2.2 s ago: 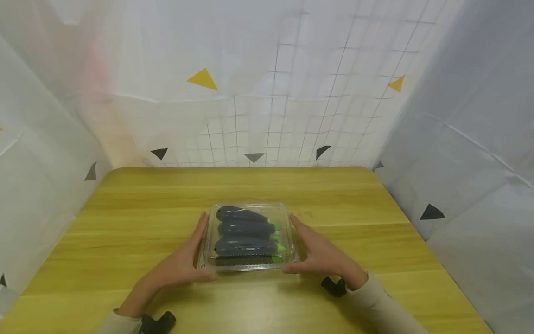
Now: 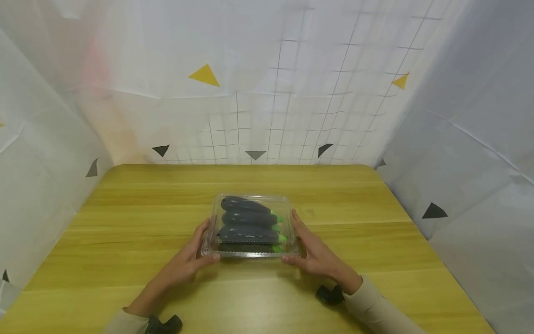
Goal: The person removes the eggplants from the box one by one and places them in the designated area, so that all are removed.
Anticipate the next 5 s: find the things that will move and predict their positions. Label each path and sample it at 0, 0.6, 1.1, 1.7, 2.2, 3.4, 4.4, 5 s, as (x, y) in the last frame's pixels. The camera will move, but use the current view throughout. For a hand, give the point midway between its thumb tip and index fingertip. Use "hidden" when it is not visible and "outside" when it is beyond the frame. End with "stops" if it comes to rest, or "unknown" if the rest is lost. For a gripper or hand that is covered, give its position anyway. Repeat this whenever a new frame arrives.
dark purple eggplant: (249, 234) (252, 232) (259, 239) stops
left hand: (220, 235) (224, 237) (217, 236) (218, 230) (221, 233) (220, 211) (225, 218) (225, 219)
right hand: (293, 235) (292, 232) (294, 229) (300, 224) (297, 227) (281, 229) (270, 238) (270, 236)

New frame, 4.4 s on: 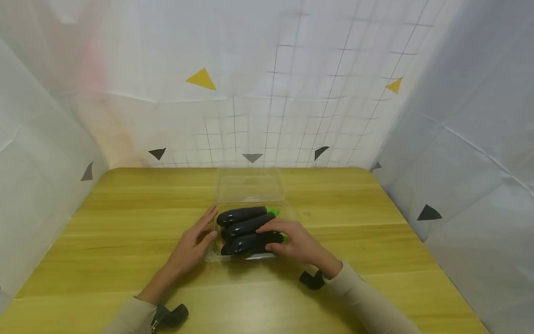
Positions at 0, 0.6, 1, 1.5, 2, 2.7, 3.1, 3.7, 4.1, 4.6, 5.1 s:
dark purple eggplant: (256, 243) (257, 240) (260, 233) (273, 215) (280, 204) (290, 192) (299, 183) (309, 171) (309, 171) (309, 177) (310, 177)
right hand: (267, 241) (267, 238) (270, 232) (282, 216) (290, 206) (301, 195) (309, 184) (321, 173) (320, 171) (318, 176) (319, 176)

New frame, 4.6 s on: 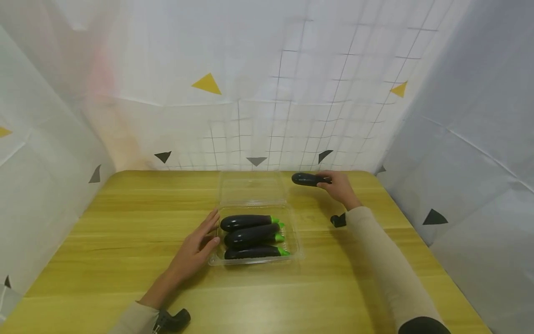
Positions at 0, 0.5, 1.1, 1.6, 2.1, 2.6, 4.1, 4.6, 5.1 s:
right hand: (322, 180) (323, 180) (324, 184) (323, 185) (323, 185) (322, 187) (301, 181) (286, 190) (275, 203)

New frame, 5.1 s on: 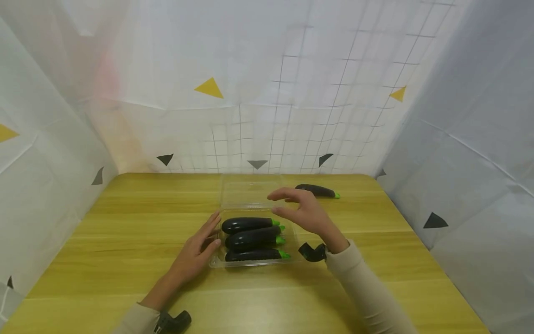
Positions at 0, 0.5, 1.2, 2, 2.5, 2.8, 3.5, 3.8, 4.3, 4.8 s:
dark purple eggplant: (253, 238) (253, 238) (252, 239) (253, 237) (253, 232) (255, 226) (262, 221) (265, 218) (274, 211) (283, 205)
right hand: (276, 205) (267, 215) (260, 229) (259, 235) (260, 230) (264, 225) (269, 220) (272, 217) (280, 212) (290, 205)

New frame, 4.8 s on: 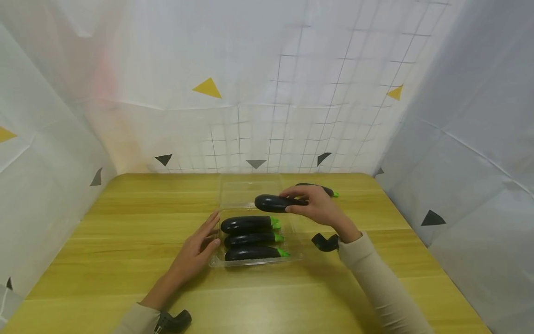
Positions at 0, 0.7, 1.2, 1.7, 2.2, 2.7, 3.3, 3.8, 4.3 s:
dark purple eggplant: (282, 204) (296, 196) (303, 192) (307, 190) (311, 191) (313, 193) (314, 195) stops
right hand: (289, 204) (301, 196) (309, 191) (314, 190) (318, 190) (319, 191) (321, 194) stops

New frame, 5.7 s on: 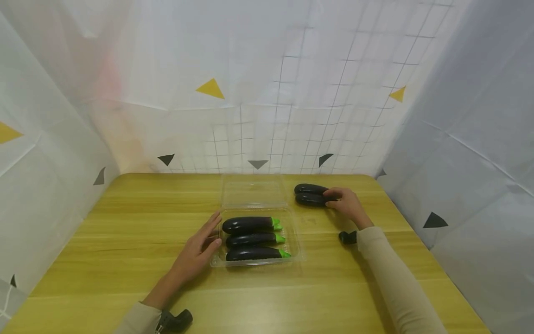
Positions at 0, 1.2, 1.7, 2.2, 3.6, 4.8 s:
right hand: (331, 199) (317, 192) (306, 190) (298, 191) (266, 210) (258, 221)

